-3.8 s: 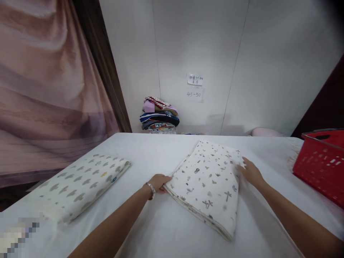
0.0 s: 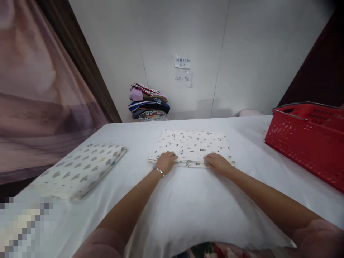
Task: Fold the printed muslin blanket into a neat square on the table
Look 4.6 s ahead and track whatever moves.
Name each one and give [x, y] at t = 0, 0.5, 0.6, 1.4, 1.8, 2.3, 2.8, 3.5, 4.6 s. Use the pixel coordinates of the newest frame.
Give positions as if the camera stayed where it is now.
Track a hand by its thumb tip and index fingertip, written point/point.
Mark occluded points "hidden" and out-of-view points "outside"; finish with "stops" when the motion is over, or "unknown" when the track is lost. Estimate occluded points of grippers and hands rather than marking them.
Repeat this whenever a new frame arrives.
white printed muslin blanket: [192, 147] [192, 147] [192, 148] [191, 148] [192, 148] [190, 149] [190, 148] [190, 149] [203, 152]
left hand: [175, 161]/[178, 158] [174, 161]/[179, 160] [174, 163]/[178, 163] [157, 161]/[165, 157] [152, 163]/[157, 156] unknown
right hand: [208, 163]/[204, 160] [210, 163]/[203, 161] [210, 167]/[203, 164] [225, 170]/[217, 165] [239, 161]/[239, 167] [230, 161]/[238, 164] [231, 166]/[239, 170] [231, 168]/[237, 171] [232, 169]/[224, 163]

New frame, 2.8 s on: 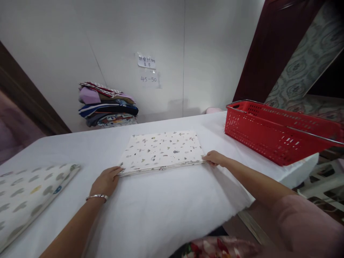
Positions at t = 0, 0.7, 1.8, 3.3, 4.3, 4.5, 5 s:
white printed muslin blanket: [163, 150] [163, 151] [176, 152] [174, 154] [175, 150] [176, 150] [172, 151]
left hand: [116, 176]/[123, 169] [116, 178]/[123, 169] [134, 191]/[135, 187] [135, 189]/[134, 191] [133, 193]/[132, 188] [131, 194]/[131, 188] [128, 192]/[128, 187]
right hand: [201, 159]/[208, 161] [203, 161]/[207, 163] [203, 162]/[196, 158] [139, 186]/[137, 187] [134, 156]/[135, 150] [133, 155]/[135, 148] [150, 165]/[148, 156]

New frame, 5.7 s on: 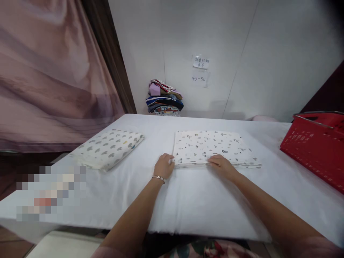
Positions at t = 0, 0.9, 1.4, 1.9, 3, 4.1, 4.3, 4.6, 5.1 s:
left hand: [173, 163]/[174, 159] [192, 162]/[192, 163] [192, 160]/[191, 163] [191, 160]/[190, 163] [191, 161]/[193, 160] [193, 162]/[196, 161] [195, 162]/[196, 161] [208, 162]/[208, 158] [211, 161]/[212, 161]
right hand: [210, 163]/[207, 164] [210, 162]/[207, 162] [211, 160]/[207, 162] [210, 161]/[207, 162] [211, 160]/[207, 161] [219, 162]/[215, 161] [219, 161]/[215, 161] [218, 162]/[214, 161] [223, 162]/[218, 160]

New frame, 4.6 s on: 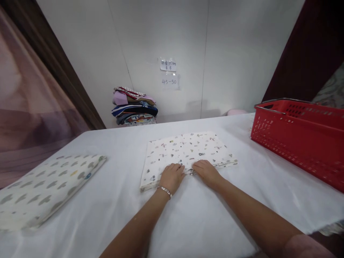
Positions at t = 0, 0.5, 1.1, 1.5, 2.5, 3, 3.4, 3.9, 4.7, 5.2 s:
left hand: [185, 174]/[185, 169] [188, 171]/[190, 171] [190, 170]/[191, 171] [191, 170]/[191, 171] [190, 168]/[190, 170] [191, 170]/[190, 171] stops
right hand: [195, 170]/[192, 170] [200, 169]/[195, 168] [222, 158]/[217, 157] [235, 162]/[231, 160] [214, 165]/[210, 164] [216, 166]/[212, 165] [216, 167]/[211, 165] [216, 163]/[212, 162] [242, 153]/[238, 153] [234, 154]/[238, 159]

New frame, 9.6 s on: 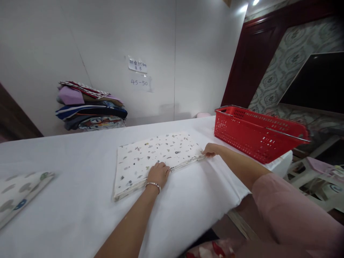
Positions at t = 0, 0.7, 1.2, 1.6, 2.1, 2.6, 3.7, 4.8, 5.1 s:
white printed muslin blanket: [156, 157] [157, 157] [158, 157] [159, 156] [158, 156] [163, 156] [165, 157] [169, 154] [170, 153]
left hand: [169, 170]/[169, 171] [169, 169]/[169, 170] [169, 170]/[169, 171] [170, 170]/[170, 171] [169, 171]/[170, 173] [170, 173]/[170, 175] [170, 175]/[170, 173] [118, 203]/[121, 195] [118, 201]/[123, 189]
right hand: [201, 152]/[204, 155] [202, 154]/[205, 155] [204, 154]/[208, 153] [206, 155]/[207, 154] [192, 158]/[191, 150] [191, 157]/[190, 151] [178, 148]/[177, 142] [157, 186]/[149, 180] [156, 188]/[149, 182]

